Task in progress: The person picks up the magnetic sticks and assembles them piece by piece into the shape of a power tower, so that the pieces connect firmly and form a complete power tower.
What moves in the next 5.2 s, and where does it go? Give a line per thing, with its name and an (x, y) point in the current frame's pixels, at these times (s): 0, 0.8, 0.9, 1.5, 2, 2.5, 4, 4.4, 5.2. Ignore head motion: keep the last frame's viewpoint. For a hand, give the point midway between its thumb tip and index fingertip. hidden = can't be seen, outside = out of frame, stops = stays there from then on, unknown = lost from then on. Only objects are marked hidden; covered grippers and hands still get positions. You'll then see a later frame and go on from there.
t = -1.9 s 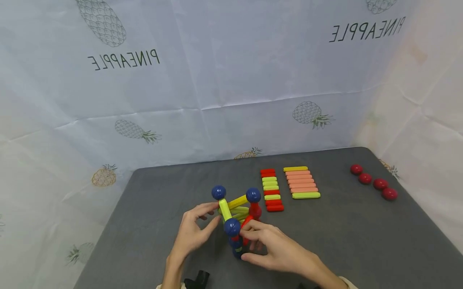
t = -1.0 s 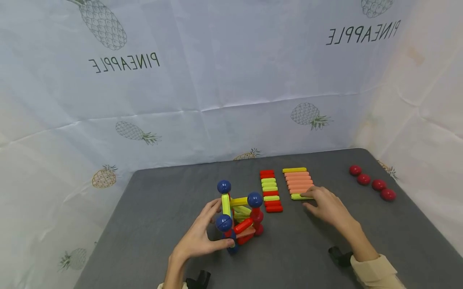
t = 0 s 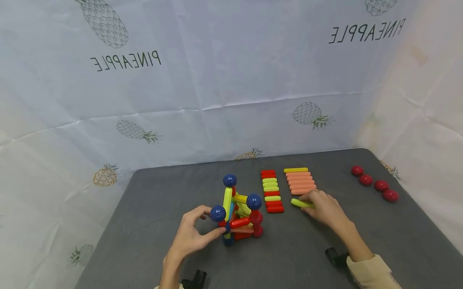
long lime magnetic stick: (302, 204) (279, 192) (272, 197) (236, 219) (231, 214) (230, 212) (238, 212) stops
short red magnetic stick: (275, 210) (275, 210) (275, 210) (275, 210) (275, 210) (275, 210) (273, 214) (273, 192) (240, 200)
right hand: (302, 209) (278, 200) (270, 202) (237, 227) (234, 222) (232, 220) (272, 219) (269, 198) (235, 207)

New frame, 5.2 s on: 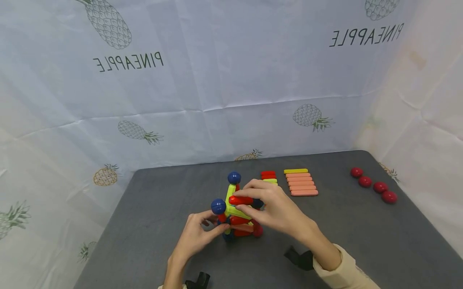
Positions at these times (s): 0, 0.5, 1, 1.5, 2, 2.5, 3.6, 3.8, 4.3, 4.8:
magnetic stick and ball tower: (238, 212) (237, 212) (236, 213) (230, 211) (228, 210) (229, 209) (244, 220) (244, 220) (242, 222) (240, 223)
long lime magnetic stick: (239, 213) (239, 213) (239, 213) (225, 211) (219, 211) (220, 210) hidden hidden hidden hidden
short red magnetic stick: (241, 201) (236, 202) (236, 206) (224, 202) (219, 201) (220, 200) (230, 205) stops
short red magnetic stick: (274, 204) (274, 204) (274, 204) (274, 204) (274, 204) (274, 206) (261, 187) (255, 198) (248, 214) (246, 216)
left hand: (228, 224) (228, 223) (228, 223) (216, 215) (222, 214) (226, 214) (233, 223) stops
right hand: (236, 208) (233, 209) (233, 212) (229, 219) (266, 193) (272, 210) (258, 192) (252, 205) (247, 220) (244, 226)

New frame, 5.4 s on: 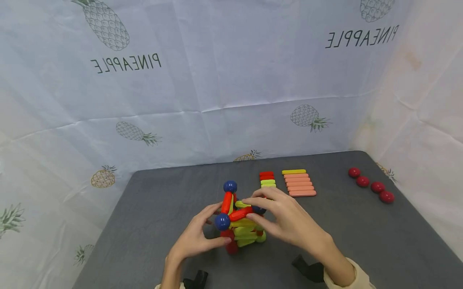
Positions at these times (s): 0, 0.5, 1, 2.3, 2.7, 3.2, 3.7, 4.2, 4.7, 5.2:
magnetic stick and ball tower: (239, 222) (232, 211) (240, 216) (243, 215) (241, 215) (240, 217) (242, 218) (241, 218) (247, 214) (247, 215)
long lime magnetic stick: hidden (234, 195) (240, 200) (241, 200) (241, 200) (241, 200) (241, 202) (239, 205) (241, 201) (242, 202)
short red magnetic stick: (226, 203) (229, 188) (238, 191) (242, 190) (242, 190) (242, 190) (241, 192) (236, 196) stops
short red magnetic stick: (240, 214) (224, 204) (225, 204) (229, 201) (229, 201) (229, 201) (229, 206) (232, 214) (245, 213) (246, 212)
short lime magnetic stick: (271, 199) (271, 199) (271, 199) (270, 178) (251, 202) (247, 209) (247, 209) (250, 208) (255, 197) (255, 197)
short red magnetic stick: (271, 195) (271, 195) (271, 195) (271, 195) (271, 195) (271, 195) (271, 195) (269, 195) (271, 200) (262, 164)
left hand: (227, 220) (217, 213) (233, 221) (237, 219) (237, 219) (237, 220) (233, 223) (237, 222) (246, 223) (246, 223)
right hand: (246, 215) (239, 232) (270, 186) (266, 185) (250, 209) (244, 220) (256, 191) (269, 198) (269, 203) (259, 168)

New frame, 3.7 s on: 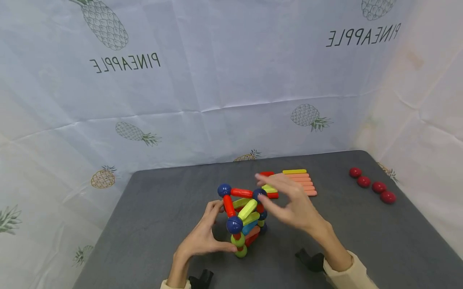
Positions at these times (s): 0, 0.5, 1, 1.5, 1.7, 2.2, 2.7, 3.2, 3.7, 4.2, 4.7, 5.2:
short red magnetic stick: (229, 206) (233, 215) (246, 213) stops
short lime magnetic stick: (247, 210) (250, 209) (256, 197) stops
short red magnetic stick: (273, 195) (270, 195) (271, 200) (262, 165) (250, 162) (244, 170) stops
short lime magnetic stick: (271, 190) (271, 190) (271, 190) (271, 190) (271, 190) (271, 190) (271, 190) (269, 191) (265, 179) (267, 193) (268, 200) (267, 200)
left hand: (233, 224) (237, 222) (246, 224) stops
right hand: (257, 192) (269, 198) (270, 204) (259, 169) (249, 166) (243, 175) (256, 173) (268, 196) (264, 181) (266, 197) (267, 206) (271, 195)

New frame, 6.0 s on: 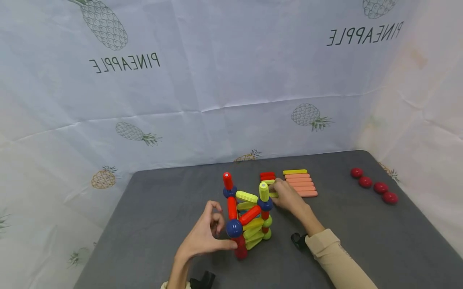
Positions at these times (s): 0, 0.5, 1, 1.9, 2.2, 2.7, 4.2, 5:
magnetic stick and ball tower: (247, 219) (247, 219) (244, 212) stops
short red magnetic stick: (232, 208) (234, 211) (242, 209) stops
short red magnetic stick: (250, 215) (254, 213) (253, 194) (250, 192) stops
short lime magnetic stick: (247, 197) (246, 196) (236, 192) stops
short red magnetic stick: (228, 181) (226, 185) (221, 196) stops
short lime magnetic stick: (264, 192) (264, 187) (244, 170) (239, 170) stops
short lime magnetic stick: (273, 193) (274, 172) (265, 191) (262, 195) stops
red magnetic ball: (390, 197) (390, 197) (390, 197) (390, 197) (391, 197) (392, 197) (236, 157) (237, 156)
left hand: (232, 226) (240, 218) (243, 213) stops
right hand: (269, 198) (273, 175) (263, 195) (289, 184) (357, 176) (394, 200) (233, 160) (305, 149)

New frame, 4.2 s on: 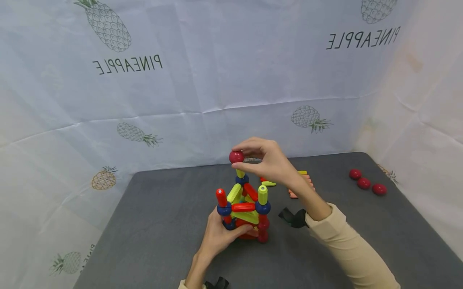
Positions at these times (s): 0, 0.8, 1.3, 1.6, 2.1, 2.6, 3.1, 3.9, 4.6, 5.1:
red magnetic ball: (379, 189) (379, 189) (378, 188) (378, 187) (360, 171) (292, 154) (259, 178) (262, 181) stops
right hand: (235, 160) (305, 150) (382, 188) (381, 190) (361, 170) (293, 157) (259, 181) (296, 163) (365, 181) (357, 181)

